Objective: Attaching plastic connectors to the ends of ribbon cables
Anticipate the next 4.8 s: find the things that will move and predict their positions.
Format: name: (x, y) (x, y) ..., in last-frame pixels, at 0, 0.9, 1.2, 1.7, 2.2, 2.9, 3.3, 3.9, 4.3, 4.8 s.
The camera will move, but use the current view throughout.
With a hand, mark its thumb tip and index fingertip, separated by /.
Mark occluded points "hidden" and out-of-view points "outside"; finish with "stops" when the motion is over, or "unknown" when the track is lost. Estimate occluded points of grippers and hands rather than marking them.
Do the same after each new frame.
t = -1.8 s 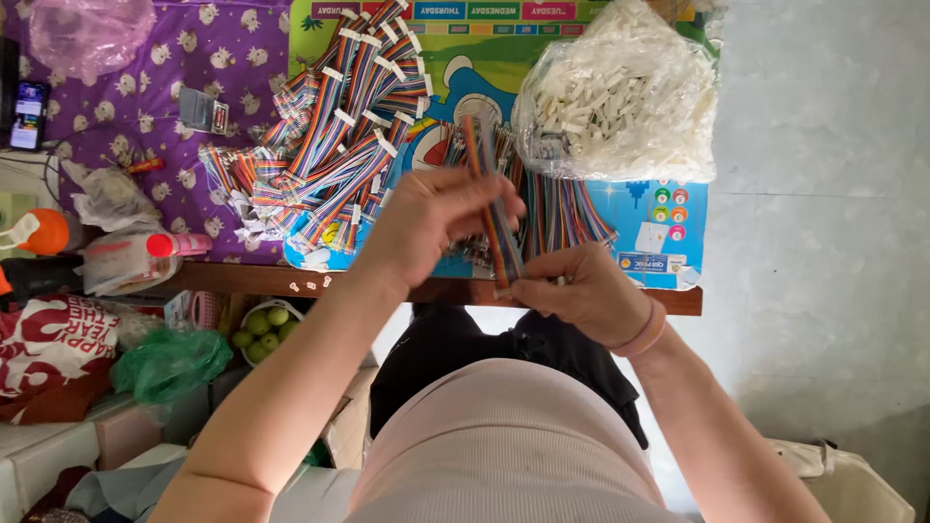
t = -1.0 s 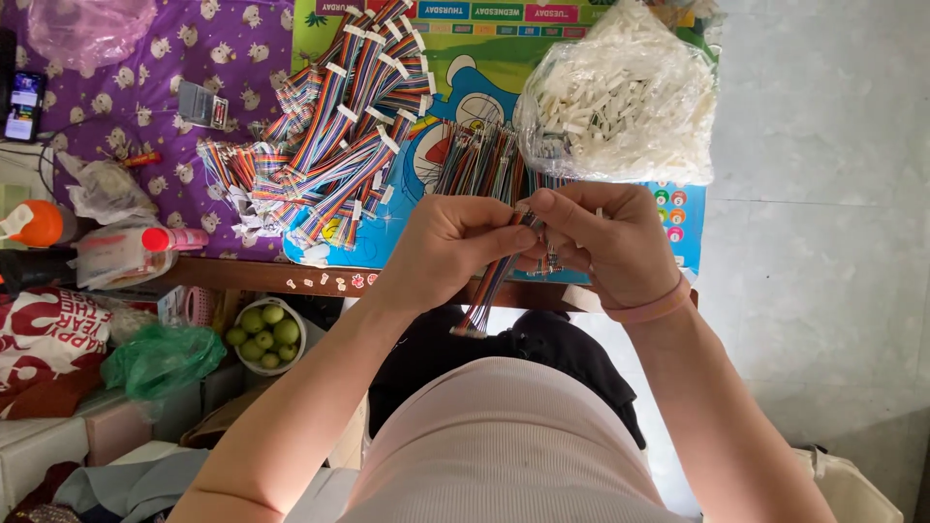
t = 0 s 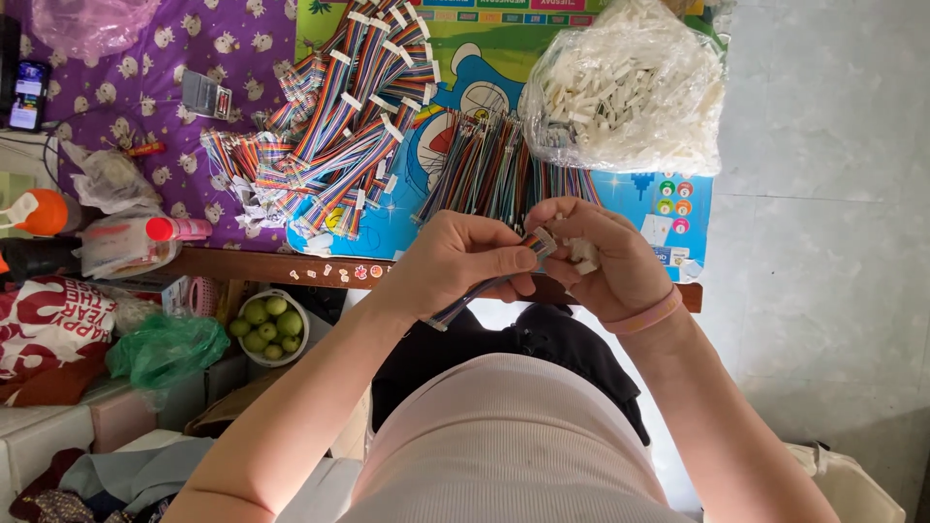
rainbow ribbon cable: (487, 280) (486, 277) (484, 280) (491, 261) (477, 240) (461, 257) (460, 252) (455, 249) stops
handful of white plastic connectors: (581, 256) (553, 256) (567, 244) (581, 243) (616, 177) (598, 238) (602, 244) (602, 243) (603, 236) (603, 232)
left hand: (536, 260)/(536, 263) (535, 250)/(537, 254) (535, 257)/(534, 262) (540, 240)/(541, 244) (520, 215)/(523, 224) (526, 247)/(525, 252) (530, 244)/(527, 250) (531, 245)/(528, 251) (527, 253)/(525, 259) (522, 254)/(523, 266)
right hand: (559, 226)/(532, 207) (544, 233)/(509, 211) (544, 221)/(536, 221) (549, 226)/(536, 224) (571, 161)/(558, 155) (558, 229)/(549, 222) (561, 229)/(548, 217) (562, 234)/(552, 217) (564, 243)/(552, 225) (553, 243)/(544, 231)

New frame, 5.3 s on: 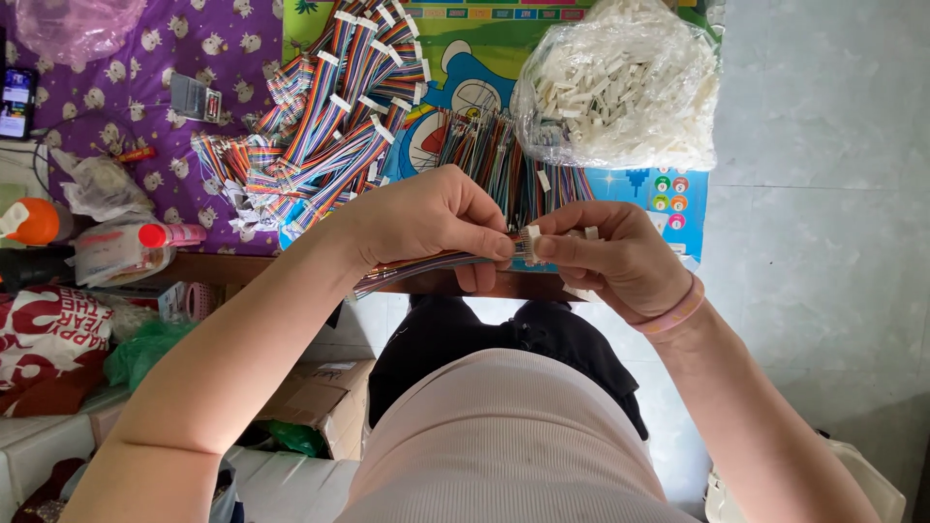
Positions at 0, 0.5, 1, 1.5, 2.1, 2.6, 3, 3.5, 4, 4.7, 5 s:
rainbow ribbon cable: (440, 261) (443, 267) (500, 251) (508, 254) (503, 254) (497, 240) (494, 242) (490, 252) (387, 205) (290, 134) (290, 134)
rainbow ribbon cable: hidden hidden hidden hidden hidden hidden hidden hidden hidden (491, 180) (472, 165)
handful of white plastic connectors: (590, 235) (585, 235) (576, 249) (576, 243) (572, 245) (567, 240) (555, 242) (562, 245) hidden hidden hidden
white plastic connector: (532, 244) (534, 243) (524, 249) (527, 242) (523, 246) (520, 240) (509, 242) (516, 253) (451, 176) (338, 125) (338, 125)
left hand: (513, 254)/(514, 266) (513, 252)/(515, 270) (499, 255)/(494, 287) (516, 242)/(507, 278) (511, 235)/(505, 257) (509, 248)/(507, 267) (500, 242)/(491, 258) (489, 255)/(485, 273) (436, 183)/(439, 201) (489, 222)/(472, 244) (504, 228)/(522, 223)
right hand: (540, 247)/(531, 235) (538, 246)/(534, 245) (526, 247)/(524, 239) (528, 247)/(528, 240) (524, 253)/(524, 243) (519, 243)/(519, 234) (511, 249)/(511, 242) (519, 257)/(516, 248) (538, 217)/(530, 219) (501, 225)/(488, 231) (506, 254)/(499, 249)

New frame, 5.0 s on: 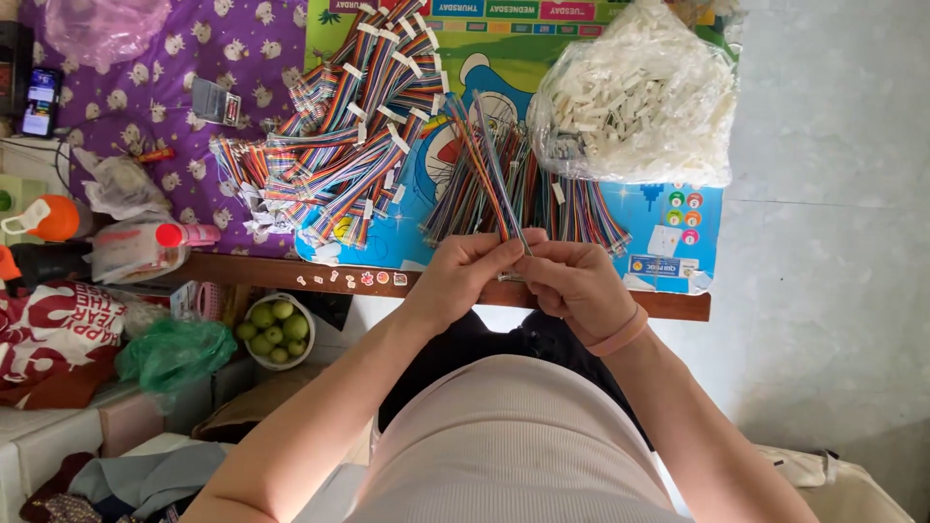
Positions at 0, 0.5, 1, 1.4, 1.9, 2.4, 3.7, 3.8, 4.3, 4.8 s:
rainbow ribbon cable: (491, 177) (493, 185) (491, 206) (547, 291) (524, 295) (507, 290) (489, 295) (481, 299) (475, 282) (475, 285)
handful of white plastic connectors: hidden (578, 272) (578, 287) (595, 264) (625, 224) hidden (563, 279) (563, 274) (564, 254) (575, 272)
left hand: (522, 240)/(539, 236) (505, 167)/(522, 167) (477, 148)/(493, 149) (570, 242)/(554, 265) (559, 250)/(516, 278) (572, 236)/(570, 254) (532, 245)/(540, 250) (542, 251)/(550, 256) (530, 240)/(533, 242) (534, 237)/(540, 245)
right hand: (521, 265)/(514, 261) (533, 260)/(529, 263) (532, 278)/(532, 284) (584, 195)/(555, 192) (550, 208)/(535, 207) (572, 186)/(563, 192) (553, 208)/(544, 236) (551, 210)/(544, 233) (562, 228)/(527, 211) (549, 222)/(537, 216)

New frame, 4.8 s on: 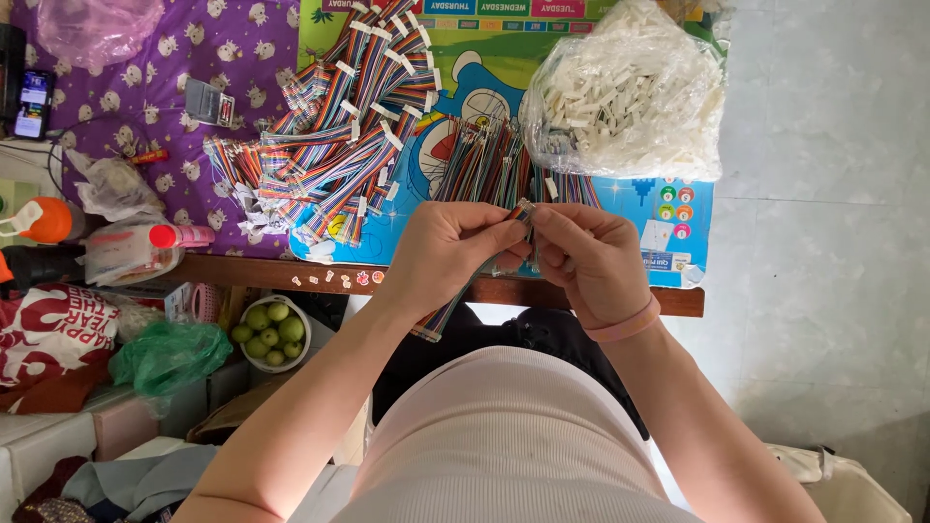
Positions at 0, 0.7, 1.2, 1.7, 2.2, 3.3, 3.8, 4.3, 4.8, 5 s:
rainbow ribbon cable: (468, 278) (474, 269) (458, 284) (459, 321) (454, 361) (451, 313) (522, 274) (527, 244) (467, 240) (461, 246)
handful of white plastic connectors: (567, 264) (578, 267) (575, 278) (596, 309) (593, 327) (594, 278) (585, 274) (587, 254) (590, 273) (588, 278)
white plastic connector: hidden hidden (537, 251) (556, 297) (558, 329) (547, 287) (541, 272) (549, 244) (555, 231) (551, 238)
left hand: (525, 229)/(531, 236) (538, 261)/(543, 261) (536, 275)/(534, 280) (529, 317)/(531, 318) (535, 329)/(537, 326) (529, 295)/(529, 309) (519, 279)/(517, 303) (532, 250)/(521, 283) (532, 244)/(529, 240) (539, 242)/(532, 242)
right hand: (540, 215)/(529, 210) (550, 224)/(538, 219) (542, 260)/(531, 255) (561, 297)/(548, 279) (569, 311)/(553, 295) (547, 289)/(543, 274) (542, 273)/(533, 266) (544, 257)/(545, 251) (559, 243)/(550, 242) (550, 246)/(545, 247)

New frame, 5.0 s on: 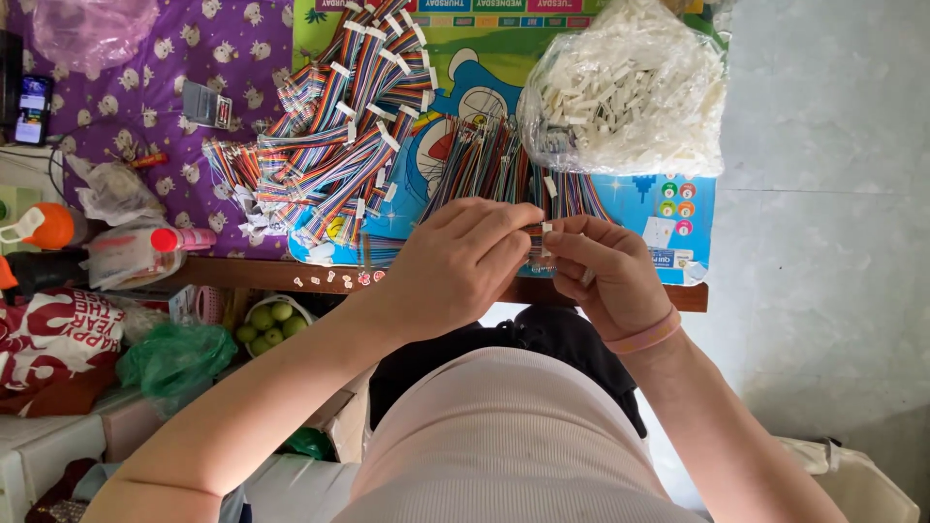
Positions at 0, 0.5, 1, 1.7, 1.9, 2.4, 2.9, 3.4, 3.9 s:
rainbow ribbon cable: (453, 250) (455, 237) (431, 218) (296, 140) stops
rainbow ribbon cable: hidden hidden hidden (522, 188) (510, 182) (522, 160) (500, 194) (503, 264) (490, 270)
handful of white plastic connectors: (587, 276) (595, 277) (583, 276) (567, 275) (572, 272) (583, 253) (596, 230) (614, 200) hidden
white plastic connector: (546, 240) (554, 246) (522, 210) (342, 125) stops
left hand: (536, 241)/(529, 241) (533, 250)/(524, 251) (509, 217)/(502, 226) (525, 218)/(550, 222) (526, 227)/(512, 247) (547, 222)/(563, 216) (479, 100)/(507, 101) (558, 220)/(552, 238) (548, 220)/(549, 228)
right hand: (548, 244)/(544, 244) (559, 245)/(554, 241) (557, 223)/(552, 226) (538, 245)/(531, 265) (553, 234)/(542, 263) (543, 246)/(582, 277) (530, 285)/(521, 287) (555, 176)/(543, 196) (559, 178)/(539, 191)

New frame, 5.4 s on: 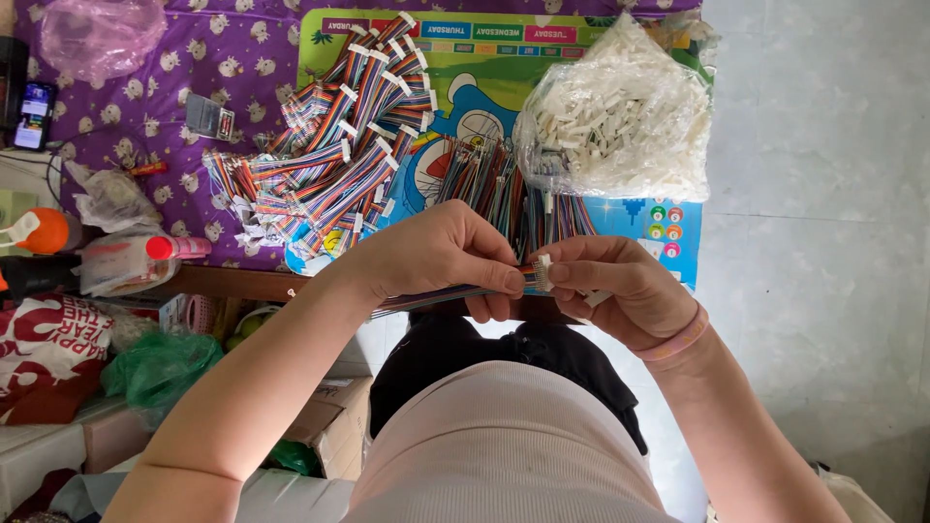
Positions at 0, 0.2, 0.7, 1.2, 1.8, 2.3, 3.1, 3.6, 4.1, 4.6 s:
rainbow ribbon cable: (453, 293) (454, 290) (451, 292) (446, 310) (512, 283) (506, 265) (318, 179) stops
rainbow ribbon cable: hidden hidden hidden hidden hidden hidden hidden (537, 216) (534, 201) (490, 229)
handful of white plastic connectors: (594, 296) (597, 300) (587, 290) (578, 281) (576, 279) (579, 271) (579, 290) (579, 302) hidden hidden
white plastic connector: (543, 272) (545, 278) (545, 283) (530, 284) (530, 281) (536, 265) (365, 169) stops
left hand: (527, 292)/(527, 297) (526, 293)/(528, 296) (524, 299)/(529, 301) (523, 299)/(519, 308) (510, 273)/(499, 302) (526, 272)/(510, 290) (553, 271)/(523, 274) (523, 231)/(538, 245) (551, 258)/(553, 268) (486, 182)/(501, 173)
right hand: (558, 278)/(540, 261) (558, 289)/(541, 269) (555, 291)/(543, 271) (532, 294)/(529, 277) (529, 287)/(527, 278) (532, 273)/(531, 259) (570, 254)/(576, 260) (546, 261)/(542, 276) (531, 284)/(524, 290) (526, 309)/(520, 312)

